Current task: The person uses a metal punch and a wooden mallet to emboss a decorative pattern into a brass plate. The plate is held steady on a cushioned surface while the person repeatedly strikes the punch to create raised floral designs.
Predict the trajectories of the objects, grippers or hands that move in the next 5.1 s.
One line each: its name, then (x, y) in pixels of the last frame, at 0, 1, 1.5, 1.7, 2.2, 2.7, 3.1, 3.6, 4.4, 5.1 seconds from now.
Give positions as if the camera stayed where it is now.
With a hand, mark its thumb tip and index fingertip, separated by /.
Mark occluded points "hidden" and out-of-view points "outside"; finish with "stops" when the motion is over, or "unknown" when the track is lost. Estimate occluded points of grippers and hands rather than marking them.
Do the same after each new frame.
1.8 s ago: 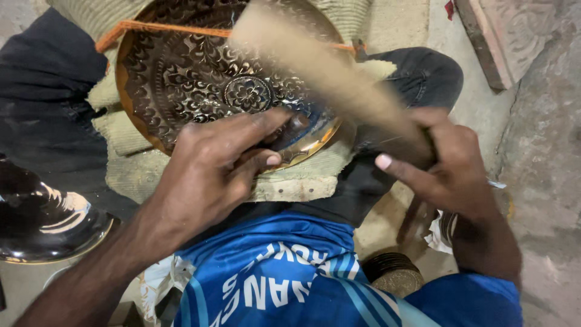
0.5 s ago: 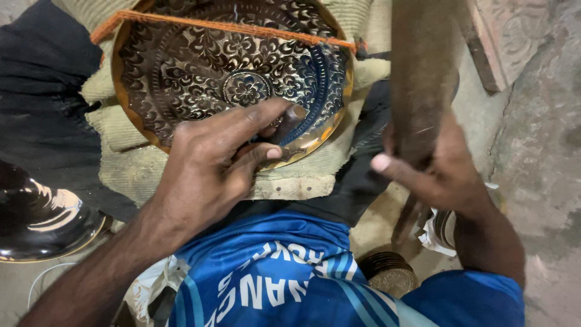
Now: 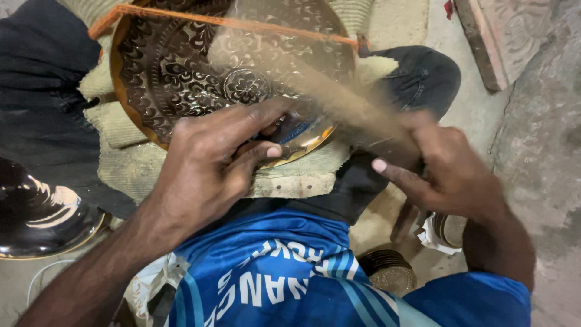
wooden mallet: (322, 95) (287, 76) (368, 59) (314, 59) (385, 65) (326, 60) (302, 57) (379, 61) (301, 87) (313, 91)
metal punch: (285, 125) (274, 126) (278, 118) (278, 119) (283, 122) (285, 125) (286, 120) (288, 117) (286, 128) (297, 129)
left hand: (280, 145)/(291, 109) (275, 143)/(275, 104) (269, 141)/(271, 96) (267, 140)/(273, 98) (266, 141)/(277, 102) (275, 146)/(284, 107) (280, 143)/(283, 103) (275, 138)/(284, 99) (273, 140)/(283, 117) (288, 140)/(298, 115)
right hand: (380, 172)/(388, 129) (389, 165)/(389, 107) (403, 141)/(413, 83) (393, 152)/(398, 95) (396, 153)/(405, 93) (393, 158)/(408, 98) (410, 147)/(419, 87) (409, 142)/(419, 83) (397, 172)/(395, 109) (396, 174)/(395, 107)

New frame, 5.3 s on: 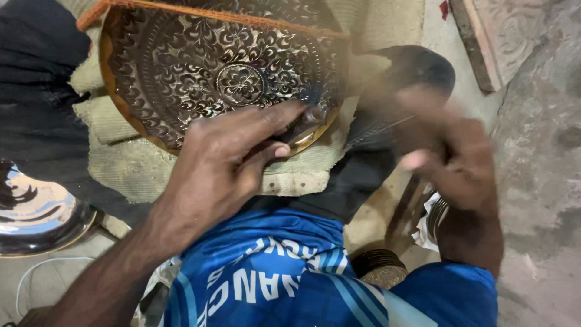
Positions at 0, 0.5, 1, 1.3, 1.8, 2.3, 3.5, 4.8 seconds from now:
wooden mallet: (386, 77) (389, 67) (302, 67) (355, 46) (400, 49) (306, 72) (426, 49) (307, 55)
metal punch: (302, 123) (296, 116) (286, 113) (288, 105) (288, 105) (288, 110) (292, 105) (293, 105)
left hand: (278, 141)/(300, 113) (285, 143)/(296, 99) (286, 135)/(282, 95) (281, 131)/(283, 85) (278, 132)/(283, 87) (279, 137)/(282, 98) (287, 139)/(288, 87) (290, 131)/(288, 83)
right hand: (409, 158)/(418, 101) (425, 136)/(441, 72) (396, 145)/(392, 87) (417, 134)/(424, 75) (431, 130)/(450, 62) (411, 156)/(409, 109) (432, 122)/(448, 60) (423, 144)/(423, 84)

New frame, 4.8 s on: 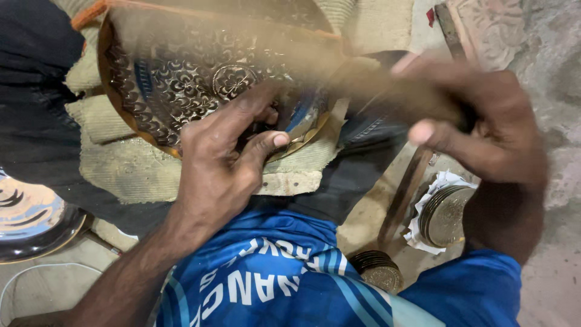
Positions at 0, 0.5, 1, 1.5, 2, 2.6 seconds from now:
wooden mallet: (300, 59) (305, 69) (319, 51) (391, 37) (349, 59) (383, 76)
metal punch: (286, 107) (288, 114) (292, 108) (221, 114) (274, 118) (278, 125)
left hand: (283, 133)/(281, 86) (285, 136)/(287, 98) (282, 139)/(285, 97) (237, 134)/(217, 91) (272, 151)/(281, 105) (259, 152)/(275, 112)
right hand: (413, 146)/(412, 88) (409, 138)/(413, 73) (423, 135)/(431, 87) (343, 90)/(385, 41) (343, 132)/(374, 100) (378, 154)/(380, 107)

